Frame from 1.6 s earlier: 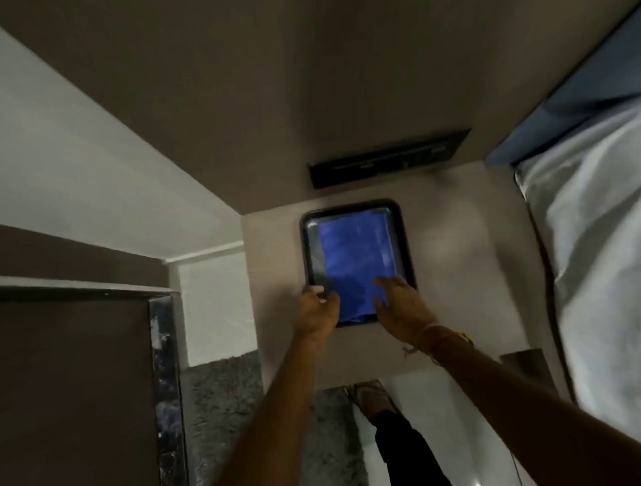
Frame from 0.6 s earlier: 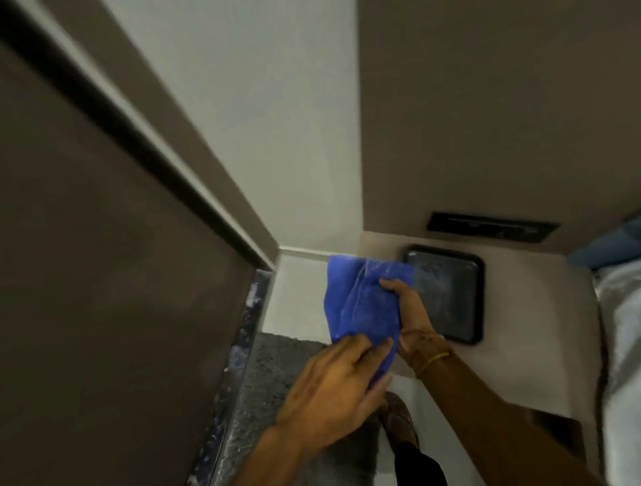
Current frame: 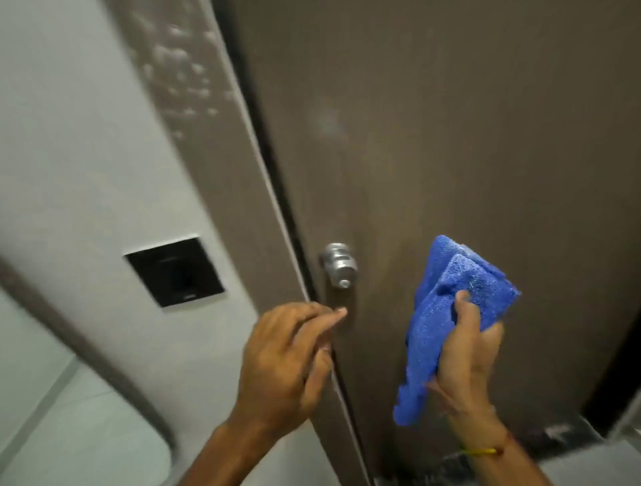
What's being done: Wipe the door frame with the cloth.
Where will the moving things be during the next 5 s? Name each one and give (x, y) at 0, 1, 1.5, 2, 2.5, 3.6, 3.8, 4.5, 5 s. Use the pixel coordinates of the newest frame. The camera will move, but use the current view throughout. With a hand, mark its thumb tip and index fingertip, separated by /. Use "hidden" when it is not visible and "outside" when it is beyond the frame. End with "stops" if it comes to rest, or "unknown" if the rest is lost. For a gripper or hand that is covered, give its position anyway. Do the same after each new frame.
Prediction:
blue microfiber cloth: (449, 313) (234, 197) (200, 143) (205, 158) (194, 116) outside (176, 58) (191, 99) (182, 77)
left hand: (321, 337)/(336, 306) (101, 130)/(47, 50) (108, 134)/(47, 54) (103, 131)/(46, 52) (19, 24)/outside (30, 28)/outside (28, 28)/outside (24, 27)/outside outside
right hand: (461, 291)/(454, 289) (180, 180)/(229, 125) (115, 80)/(175, 17) (126, 103)/(183, 43) (95, 43)/outside outside outside (89, 20)/outside (72, 14)/outside

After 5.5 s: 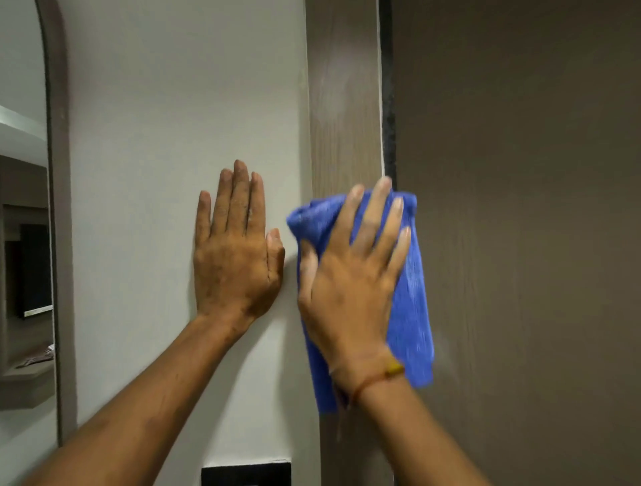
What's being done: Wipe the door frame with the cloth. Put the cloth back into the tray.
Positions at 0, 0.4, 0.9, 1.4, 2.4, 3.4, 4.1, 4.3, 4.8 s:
blue microfiber cloth: (365, 298) (362, 190) (363, 208) (366, 222) (363, 240) (392, 410) hidden hidden hidden
left hand: (270, 230)/(250, 174) (271, 229)/(251, 175) (270, 228)/(252, 174) (269, 229)/(252, 175) (270, 232)/(252, 178) (276, 261)/(262, 205) unknown
right hand: (307, 237)/(359, 195) (306, 135)/(359, 88) (307, 153)/(359, 107) (313, 173)/(359, 124) (303, 205)/(355, 142) (385, 348)/(402, 306) unknown

